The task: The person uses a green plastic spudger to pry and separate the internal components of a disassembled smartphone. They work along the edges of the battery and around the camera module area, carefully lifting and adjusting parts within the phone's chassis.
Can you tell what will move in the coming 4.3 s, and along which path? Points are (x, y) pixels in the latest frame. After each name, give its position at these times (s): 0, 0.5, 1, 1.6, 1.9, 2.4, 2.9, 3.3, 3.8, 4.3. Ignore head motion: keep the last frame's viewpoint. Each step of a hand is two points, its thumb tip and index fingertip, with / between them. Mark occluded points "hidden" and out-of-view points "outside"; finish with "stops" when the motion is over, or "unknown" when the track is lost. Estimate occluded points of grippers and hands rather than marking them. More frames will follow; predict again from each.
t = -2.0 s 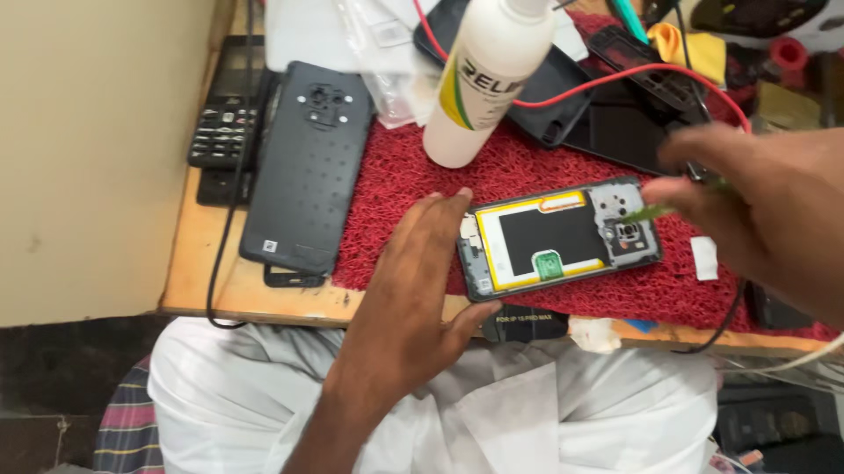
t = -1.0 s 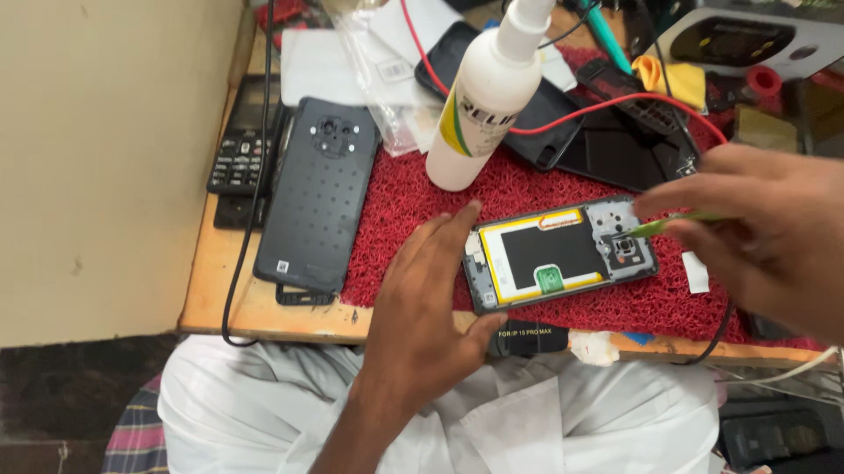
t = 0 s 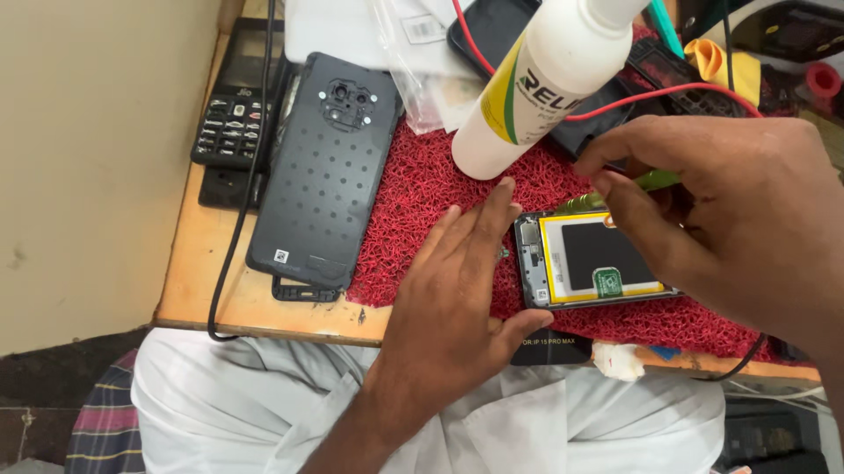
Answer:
green spudger tool: (609, 194) (608, 189) (607, 190) (612, 195) (588, 198) (564, 207) (614, 187) (592, 202) (580, 203) (573, 205)
right hand: (611, 188)/(599, 162) (601, 183)/(590, 161) (598, 183)/(591, 157) (603, 176)/(606, 159) (598, 170)/(667, 215) (606, 215)/(641, 223) (600, 223)/(595, 142) (615, 204)/(595, 174) (610, 216)/(590, 174) (596, 223)/(586, 188)

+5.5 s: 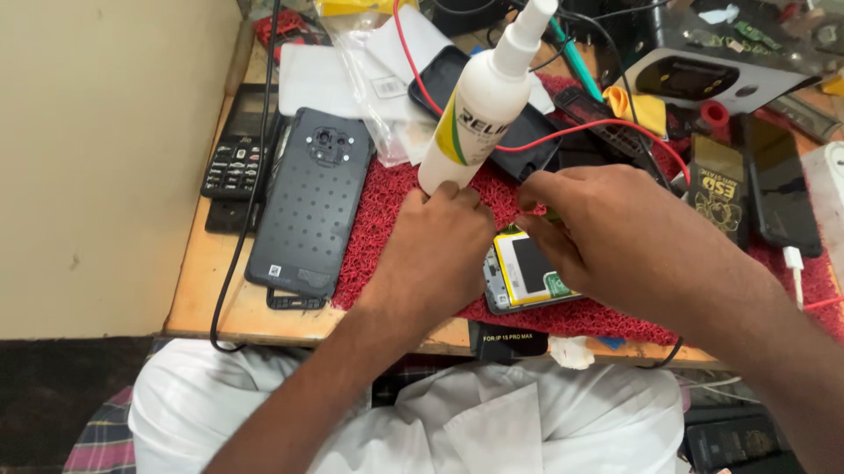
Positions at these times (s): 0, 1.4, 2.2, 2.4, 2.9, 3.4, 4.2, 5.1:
green spudger tool: (546, 216) (524, 220) (530, 209) (529, 210) (522, 213) (507, 226) (507, 216) (521, 201)
opened smartphone with exposed battery: (551, 266) (555, 264) (559, 262) (559, 262) (561, 262) (557, 264) (567, 260) (566, 271)
left hand: (462, 255)/(469, 240) (466, 247)/(471, 229) (524, 328)/(457, 200) (526, 329)/(456, 202) (523, 328)/(460, 201) (521, 324)/(449, 197) (520, 319)/(449, 189) (492, 223)/(484, 211)
right hand: (522, 235)/(541, 213) (518, 209)/(516, 184) (521, 214)/(508, 170) (523, 213)/(509, 169) (518, 204)/(512, 169) (527, 217)/(513, 196) (519, 204)/(557, 196) (479, 224)/(470, 180)

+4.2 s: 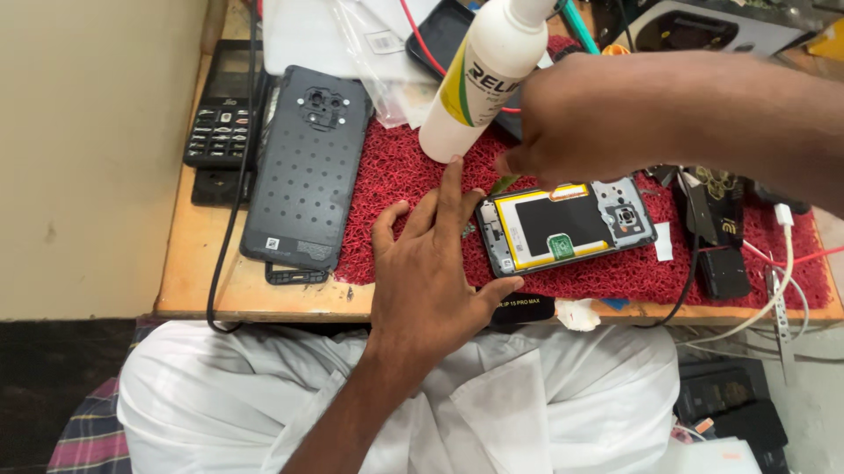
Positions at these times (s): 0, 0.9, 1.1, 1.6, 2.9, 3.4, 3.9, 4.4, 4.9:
green spudger tool: (505, 183) (525, 163) hidden hidden (529, 171) (519, 184) (555, 196) (546, 196) (540, 197)
opened smartphone with exposed battery: (567, 225) (565, 237) (561, 233) (548, 238) (557, 222) (557, 226) (558, 226) (555, 229) (522, 244)
left hand: (519, 288)/(446, 156) (490, 190)/(482, 179) (489, 188)/(491, 174) (500, 186)/(495, 163) (523, 283)/(456, 163) (522, 285)/(453, 163) (520, 288)/(487, 210) stops
right hand: (517, 170)/(555, 161) (485, 186)/(469, 144) (484, 176)/(460, 137) (482, 160)/(513, 140) (537, 191)/(492, 150) (538, 201)/(497, 179) (566, 214)/(563, 190) (562, 211)/(559, 186) (514, 224)/(576, 208)

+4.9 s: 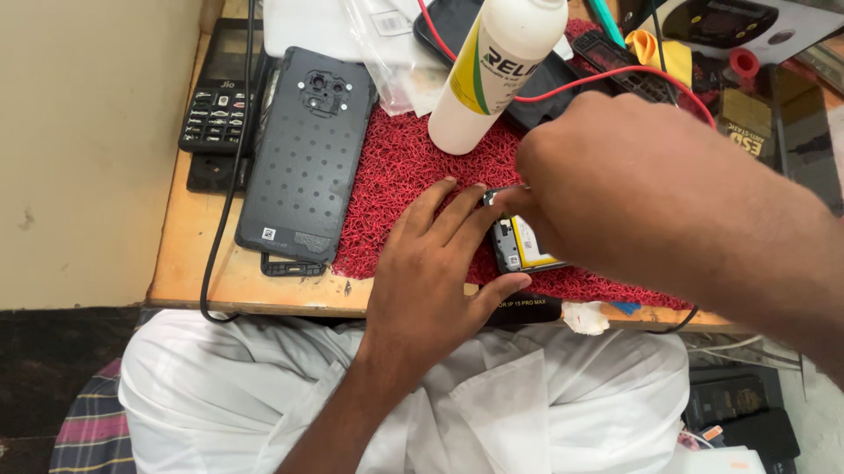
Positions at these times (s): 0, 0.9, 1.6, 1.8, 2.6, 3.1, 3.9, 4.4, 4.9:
green spudger tool: (554, 193) (542, 194) (535, 199) (539, 192) (556, 203) (548, 202) (544, 205) (545, 205) (568, 192)
opened smartphone with exposed battery: (533, 241) (574, 223) (567, 229) (567, 219) (570, 225) (568, 224) (566, 225) (571, 223) (573, 221)
left hand: (527, 282)/(493, 202) (529, 281)/(490, 191) (526, 280)/(487, 196) (525, 281)/(486, 197) (523, 283)/(497, 211) (522, 282)/(507, 214) (522, 282)/(508, 211) (523, 279)/(490, 192) (524, 280)/(489, 195)
right hand: (525, 220)/(592, 205) (540, 205)/(510, 152) (564, 200)/(590, 174) (528, 228)/(507, 167) (545, 210)/(545, 170) (546, 196)/(544, 165) (554, 180)/(598, 189) (589, 201)/(626, 184) (546, 213)/(554, 134)

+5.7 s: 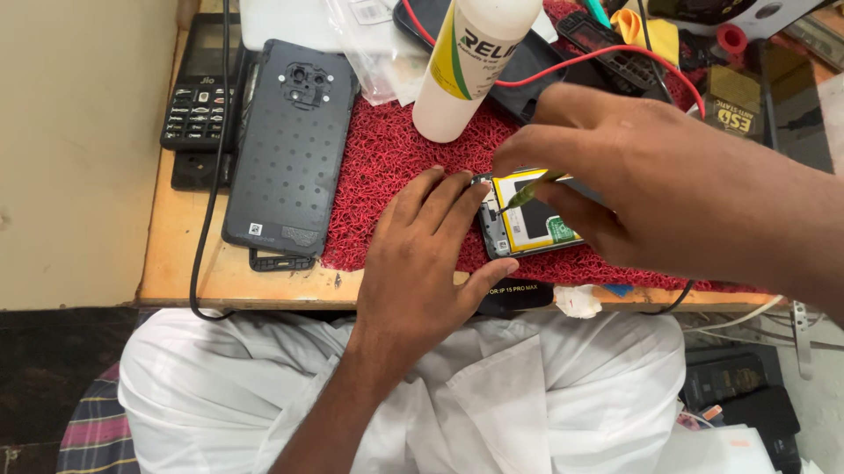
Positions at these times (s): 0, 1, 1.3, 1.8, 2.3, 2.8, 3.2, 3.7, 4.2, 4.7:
green spudger tool: (534, 187) (537, 191) (536, 195) (535, 195) (516, 208) (527, 200) (538, 192) (514, 213) (513, 210) (525, 208)
opened smartphone with exposed battery: (557, 213) (561, 210) (553, 215) (541, 216) (539, 218) (517, 238) (559, 205) (539, 228) (535, 225) (552, 219)
left hand: (515, 267)/(480, 183) (516, 265)/(479, 181) (516, 268)/(498, 194) (515, 271)/(501, 203) (512, 270)/(501, 207) (514, 266)/(478, 171) stops
right hand: (537, 208)/(496, 163) (540, 201)/(506, 167) (552, 212)/(520, 175) (537, 215)/(520, 177) (527, 191)/(525, 168) (523, 245)/(507, 202) (524, 223)/(499, 114) (545, 231)/(513, 202) (553, 230)/(488, 179) (559, 206)/(581, 182)

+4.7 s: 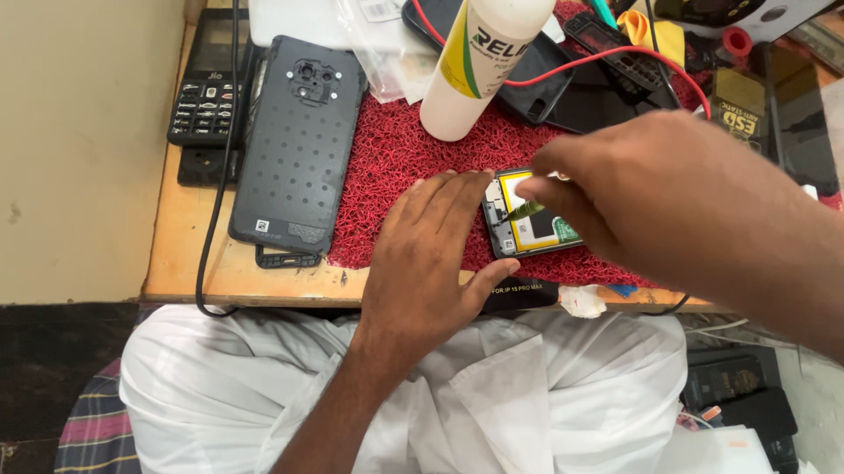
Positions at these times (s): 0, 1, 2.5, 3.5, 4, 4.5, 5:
green spudger tool: (529, 208) (533, 206) (556, 208) (519, 224) hidden hidden hidden
opened smartphone with exposed battery: (557, 220) (566, 217) (553, 214) (539, 200) (475, 187) (499, 189) (528, 193)
left hand: (519, 268)/(484, 172) (519, 267)/(483, 174) (515, 269)/(516, 217) (507, 264)/(511, 221) (476, 207)/(490, 176) (488, 196)/(488, 160) (493, 254)/(482, 193)
right hand: (563, 207)/(585, 183) (527, 242)/(514, 153) (568, 218)/(537, 186) (534, 223)/(599, 248) (517, 191)/(524, 188) (487, 173)/(498, 167) (535, 201)/(565, 196)

